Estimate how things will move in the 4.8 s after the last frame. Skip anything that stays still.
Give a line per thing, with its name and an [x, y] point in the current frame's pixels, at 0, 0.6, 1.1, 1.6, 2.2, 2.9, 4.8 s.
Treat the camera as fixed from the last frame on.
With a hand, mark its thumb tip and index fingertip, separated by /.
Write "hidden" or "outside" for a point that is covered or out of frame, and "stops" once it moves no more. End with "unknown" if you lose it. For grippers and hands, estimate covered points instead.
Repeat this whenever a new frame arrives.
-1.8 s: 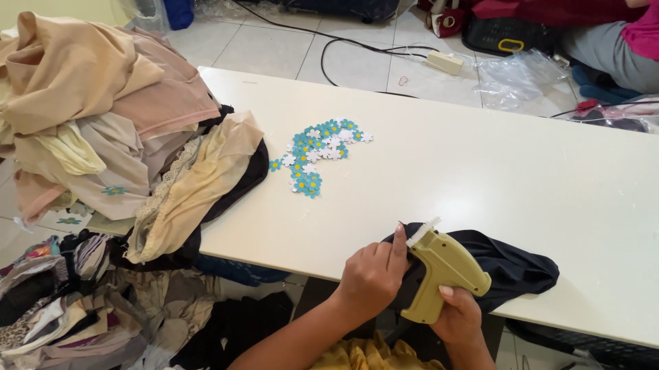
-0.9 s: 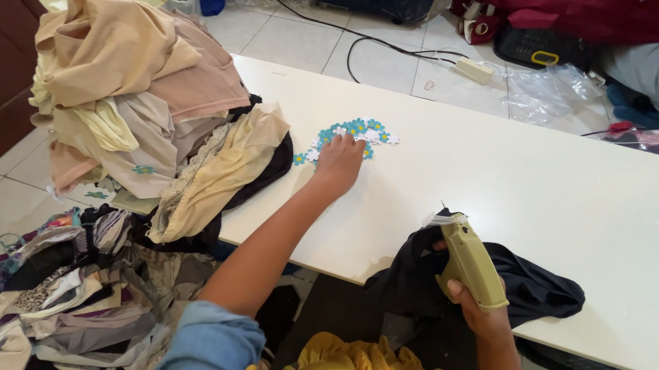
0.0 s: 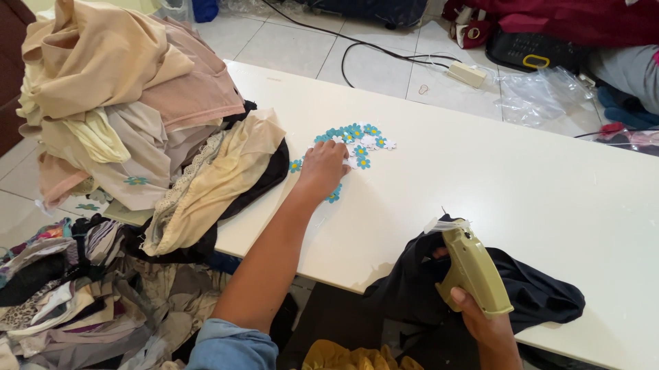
teal paper flower tag with white back: hidden [368, 159] [351, 152] [351, 136] [360, 147] [387, 175] [421, 194]
left hand: [346, 164]/[346, 159] [360, 159]/[367, 149] [353, 148]/[358, 136] [350, 139]/[352, 139] [358, 148]/[362, 134] [394, 175]/[396, 178] [416, 210]/[420, 166]

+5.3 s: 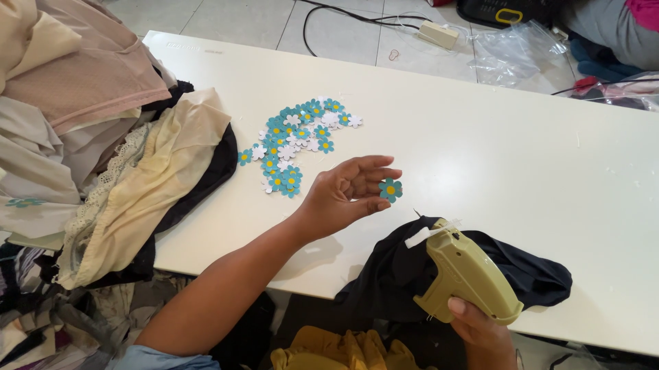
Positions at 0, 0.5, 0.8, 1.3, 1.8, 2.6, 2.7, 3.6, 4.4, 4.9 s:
olive-yellow tagging gun: hidden hidden [454, 257] [444, 239] [442, 242] [435, 241] [430, 241] [428, 236] stops
black garment: hidden hidden [399, 265] [393, 259] [391, 262] [391, 257] [386, 257] stops
left hand: [387, 205]/[390, 162] [378, 183]/[388, 182] [384, 186]/[384, 184] [384, 189]/[377, 189] [387, 191]/[381, 192] [384, 188]/[379, 190] [383, 188]/[380, 187] [384, 182]/[382, 182] stops

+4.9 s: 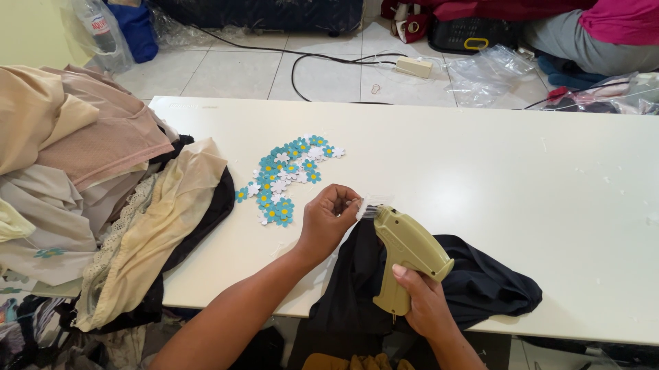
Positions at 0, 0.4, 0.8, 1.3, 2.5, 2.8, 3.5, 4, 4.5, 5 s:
right hand: [397, 267]/[396, 246] [397, 268]/[397, 246] [396, 268]/[394, 246] [392, 264]/[391, 244] [403, 258]/[400, 241] [412, 255]/[399, 243] [410, 258]/[401, 246] [403, 261]/[400, 246] stops

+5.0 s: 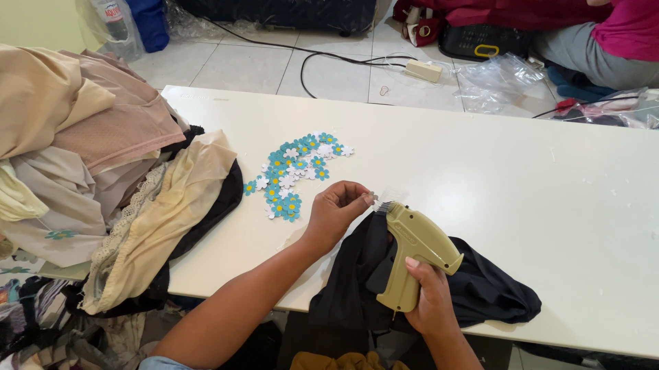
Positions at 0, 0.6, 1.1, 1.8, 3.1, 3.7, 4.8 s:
olive-yellow tagging gun: [418, 246] [416, 246] [412, 247] [404, 241] [412, 237] [451, 253] [427, 263]
black garment: [373, 269] [372, 268] [371, 270] [362, 271] [362, 266] [391, 277] [448, 278]
teal paper flower tag with white back: [371, 197] [372, 200] hidden hidden [371, 194] [380, 206] [324, 228]
left hand: [371, 197]/[368, 197] [370, 199]/[369, 200] [366, 200]/[367, 201] [358, 200]/[361, 194] [367, 195]/[369, 187] [378, 203]/[379, 204] [318, 224]/[321, 225]
right hand: [410, 260]/[409, 247] [405, 261]/[404, 244] [400, 263]/[398, 252] [389, 256]/[388, 252] [404, 250]/[398, 239] [441, 271]/[436, 249] [444, 254]/[429, 234]

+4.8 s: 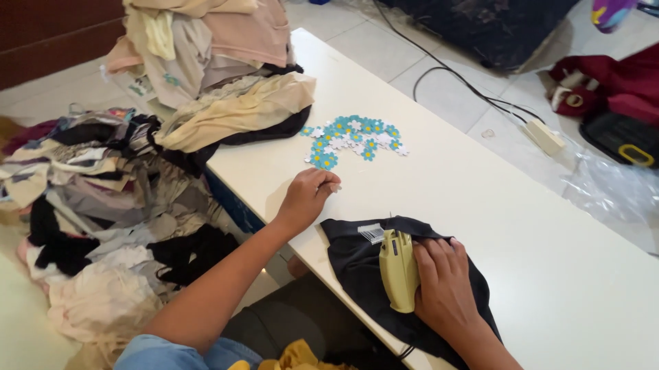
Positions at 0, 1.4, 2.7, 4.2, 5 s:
olive-yellow tagging gun: [397, 269] [400, 267] [418, 270] [412, 284] [350, 274]
black garment: [407, 293] [410, 286] [421, 296] [372, 282] [369, 290]
teal paper flower tag with white back: hidden [360, 148] [402, 213] hidden hidden
left hand: [334, 184]/[336, 187] [353, 147]/[355, 146] [397, 213]/[396, 215] [374, 229]/[378, 221] [336, 220]/[340, 218]
right hand: [418, 273]/[415, 247] [407, 281]/[414, 244] [413, 291]/[427, 249] [393, 291]/[383, 275] [325, 263]/[328, 261]

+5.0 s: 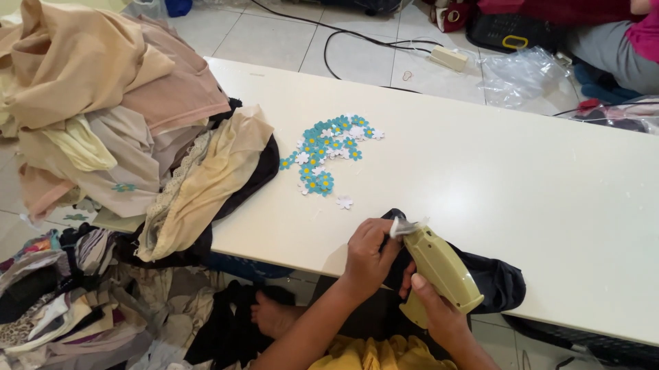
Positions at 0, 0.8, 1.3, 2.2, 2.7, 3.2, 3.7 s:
olive-yellow tagging gun: [439, 270] [445, 270] [449, 273] [454, 273] [492, 274] [544, 267] [498, 264]
black garment: [468, 275] [425, 274] [418, 276] [424, 278] [435, 272] [446, 269] [438, 268]
left hand: [397, 232]/[400, 228] [385, 229]/[386, 220] [385, 229]/[386, 217] [397, 238]/[401, 231] [399, 221]/[400, 232] [410, 223]/[409, 226] [431, 232]/[426, 210]
right hand: [414, 274]/[407, 270] [430, 277]/[412, 266] [443, 279]/[421, 254] [451, 279]/[417, 267] [496, 292]/[452, 271] [540, 291]/[502, 250] [487, 280]/[464, 240]

